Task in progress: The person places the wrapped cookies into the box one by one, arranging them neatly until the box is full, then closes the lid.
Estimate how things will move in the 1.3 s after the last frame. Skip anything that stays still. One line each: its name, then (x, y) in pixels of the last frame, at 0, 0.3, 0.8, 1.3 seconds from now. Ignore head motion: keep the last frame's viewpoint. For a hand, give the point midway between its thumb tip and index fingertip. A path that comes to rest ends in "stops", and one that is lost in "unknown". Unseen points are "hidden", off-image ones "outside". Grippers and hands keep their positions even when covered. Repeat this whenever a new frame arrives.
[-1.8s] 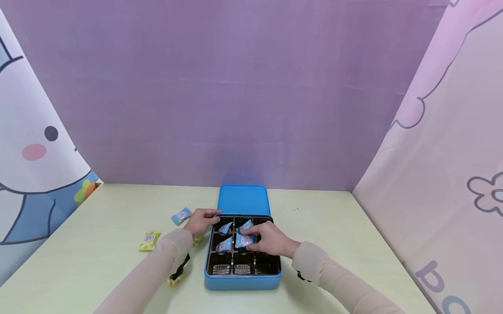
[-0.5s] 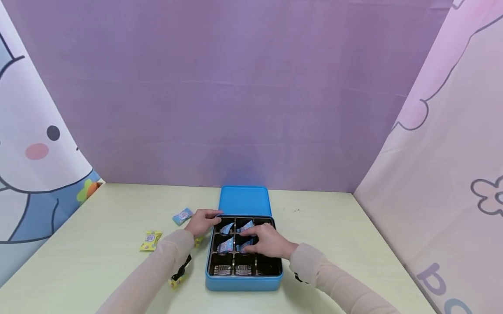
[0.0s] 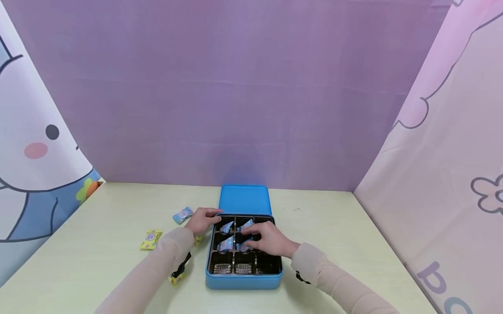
right hand: (240, 240) (247, 233) (254, 230) (267, 227)

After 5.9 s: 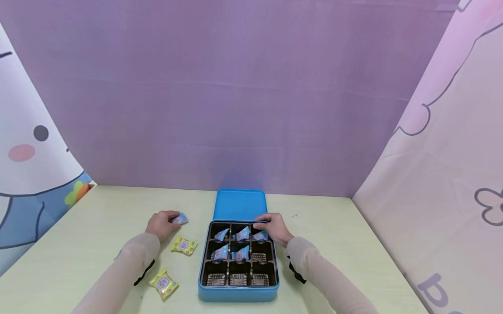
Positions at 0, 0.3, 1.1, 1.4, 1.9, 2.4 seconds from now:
blue wrapped cookie: (179, 219) (181, 219) (193, 213) (200, 213) (211, 217) (222, 224)
left hand: (178, 220) (180, 220) (192, 213) (199, 213) (211, 217) (223, 223)

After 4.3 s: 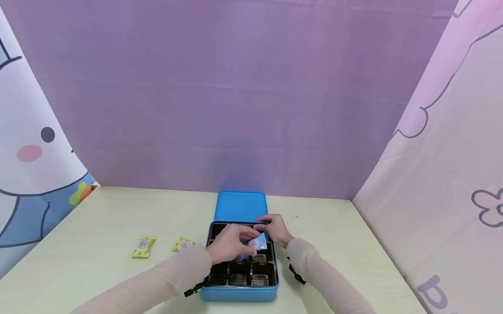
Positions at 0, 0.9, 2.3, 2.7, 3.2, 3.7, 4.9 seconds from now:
blue wrapped cookie: (257, 243) (261, 247) (264, 254) stops
left hand: (258, 244) (263, 247) (263, 250) (263, 248) (262, 247) (252, 236) (187, 223)

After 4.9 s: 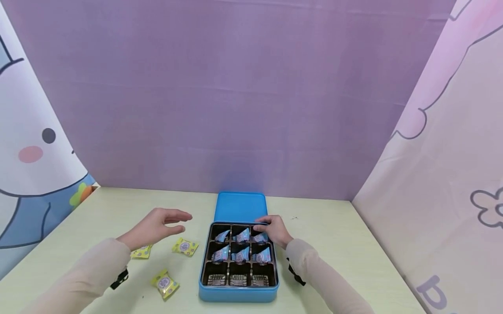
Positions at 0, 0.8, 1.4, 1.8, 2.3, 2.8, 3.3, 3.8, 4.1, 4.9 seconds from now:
yellow wrapped cookie: (186, 247) (186, 247) (186, 247) (187, 247) (188, 246) (188, 244) (188, 239) (187, 234) (187, 230) (201, 235)
left hand: (188, 224) (186, 239) (190, 241) (190, 246) (189, 248) (190, 246) (192, 242) (190, 236) (190, 231) (203, 237)

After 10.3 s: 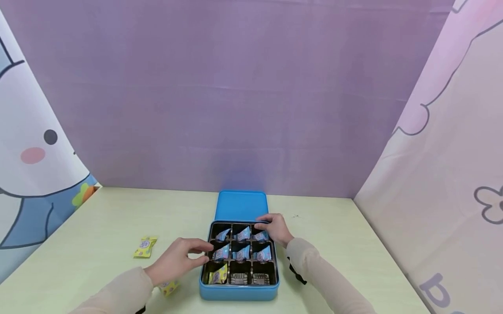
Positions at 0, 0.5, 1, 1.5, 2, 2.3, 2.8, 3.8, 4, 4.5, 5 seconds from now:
left hand: (210, 253) (177, 232) (148, 235) (146, 240) (148, 241) (147, 242) (149, 241) stops

